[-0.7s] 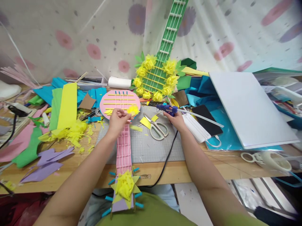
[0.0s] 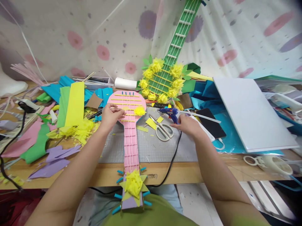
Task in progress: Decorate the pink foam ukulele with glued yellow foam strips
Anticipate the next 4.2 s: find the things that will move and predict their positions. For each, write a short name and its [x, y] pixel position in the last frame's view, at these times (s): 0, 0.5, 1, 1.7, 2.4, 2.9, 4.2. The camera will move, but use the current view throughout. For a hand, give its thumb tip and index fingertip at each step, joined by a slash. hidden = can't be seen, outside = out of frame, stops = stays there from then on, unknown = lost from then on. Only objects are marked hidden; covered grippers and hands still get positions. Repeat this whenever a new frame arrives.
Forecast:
small yellow foam petal: [122, 111] [122, 110] [131, 109] [137, 111] stops
left hand: [125, 110]/[117, 107] [121, 112]/[116, 107] [129, 110]/[127, 105] [133, 112]/[131, 106] [135, 112]/[133, 106] [138, 101]/[135, 106] [137, 104]/[136, 107]
right hand: [169, 124]/[176, 122] [133, 115]/[131, 112] [140, 112]/[139, 112] stops

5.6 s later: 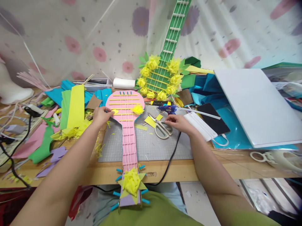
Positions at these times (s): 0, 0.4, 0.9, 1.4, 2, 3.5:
small yellow foam petal: [115, 112] [115, 111] [113, 111] [117, 110] [141, 113] [145, 115]
left hand: [113, 112]/[110, 112] [113, 111]/[111, 112] [110, 110]/[108, 110] [117, 105]/[117, 106] [141, 114]/[141, 115] [145, 116]/[143, 117]
right hand: [164, 122]/[166, 123] [167, 126]/[169, 126] [176, 122]/[179, 125] [165, 115]/[169, 113] [162, 118]/[163, 120] [165, 114]/[166, 115]

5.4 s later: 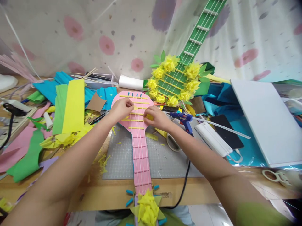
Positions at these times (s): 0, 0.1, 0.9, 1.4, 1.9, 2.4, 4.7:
small yellow foam petal: [134, 106] [136, 107] [146, 115] [148, 115] [148, 115] [148, 114] hidden
left hand: [134, 108]/[133, 108] [135, 108]/[135, 108] [144, 112]/[145, 112] [146, 112]/[147, 113] [152, 102]/[148, 115] [155, 103]/[148, 116] [119, 113]/[116, 113]

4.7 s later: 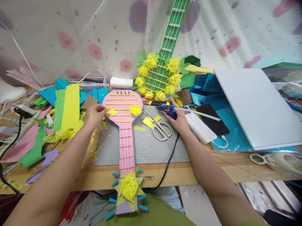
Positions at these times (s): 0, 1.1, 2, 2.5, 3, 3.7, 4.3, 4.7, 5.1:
small yellow foam petal: [108, 111] [144, 112] [145, 113] [144, 113] [137, 107] [120, 100] [118, 102] [125, 105] [131, 109]
left hand: [108, 110]/[105, 110] [141, 113]/[141, 116] [143, 114]/[142, 117] [142, 114]/[142, 116] [136, 106]/[135, 107] [121, 100]/[121, 100] [118, 103]/[117, 102] [124, 105]/[124, 106] [129, 108]/[131, 109]
right hand: [165, 115]/[171, 114] [162, 119]/[164, 121] [162, 119]/[164, 121] [162, 119]/[164, 121] [166, 116]/[167, 115] [161, 124]/[166, 123] [128, 112]/[126, 107] [134, 112]/[133, 112] [135, 113]/[134, 112]

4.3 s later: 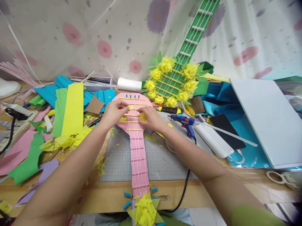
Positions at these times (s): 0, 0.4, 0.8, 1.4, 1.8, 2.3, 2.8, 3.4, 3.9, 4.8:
small yellow foam petal: [131, 107] [137, 111] [143, 115] [146, 117] [146, 117] [146, 117] [146, 117] [145, 117] hidden hidden
left hand: [131, 108]/[129, 108] [136, 111]/[136, 111] [141, 114]/[142, 115] [144, 115]/[144, 116] [147, 113]/[144, 117] [150, 106]/[146, 118] [148, 106]/[144, 117] [140, 104]/[139, 112] [119, 109]/[116, 112] [118, 117]/[115, 119]
right hand: [139, 119]/[137, 113] [146, 119]/[145, 118] [147, 120]/[146, 119] [148, 120]/[146, 120] [148, 120]/[146, 119] [148, 120]/[146, 119] [147, 120]/[146, 119] [148, 120]/[146, 119] [158, 120]/[156, 121] [187, 126]/[199, 134]

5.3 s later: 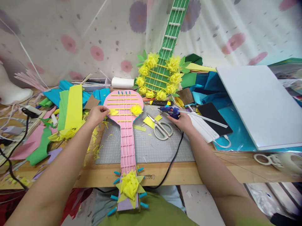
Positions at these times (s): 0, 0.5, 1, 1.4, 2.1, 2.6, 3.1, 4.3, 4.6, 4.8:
blue hot glue gun: [171, 112] [171, 111] [173, 111] [167, 116] [167, 116] [168, 115] [173, 112] stops
small yellow foam petal: [112, 112] [112, 108] [137, 111] [142, 112] [142, 113] [142, 113] [131, 108] [134, 101] [135, 104] [134, 105]
left hand: [109, 111]/[108, 112] [111, 106]/[110, 107] [136, 115]/[136, 110] [142, 116]/[140, 110] [144, 117]/[142, 112] [143, 118]/[141, 112] [132, 112]/[129, 107] [132, 112]/[135, 100] [133, 108]/[131, 101] [132, 106]/[131, 101]
right hand: [167, 116]/[172, 114] [167, 116]/[171, 117] [167, 115]/[168, 118] [162, 121]/[162, 121] [161, 121]/[161, 119] [162, 120]/[163, 121] [168, 114]/[171, 116] [137, 110]/[136, 105] [135, 105]/[141, 101] [135, 105]/[137, 100]

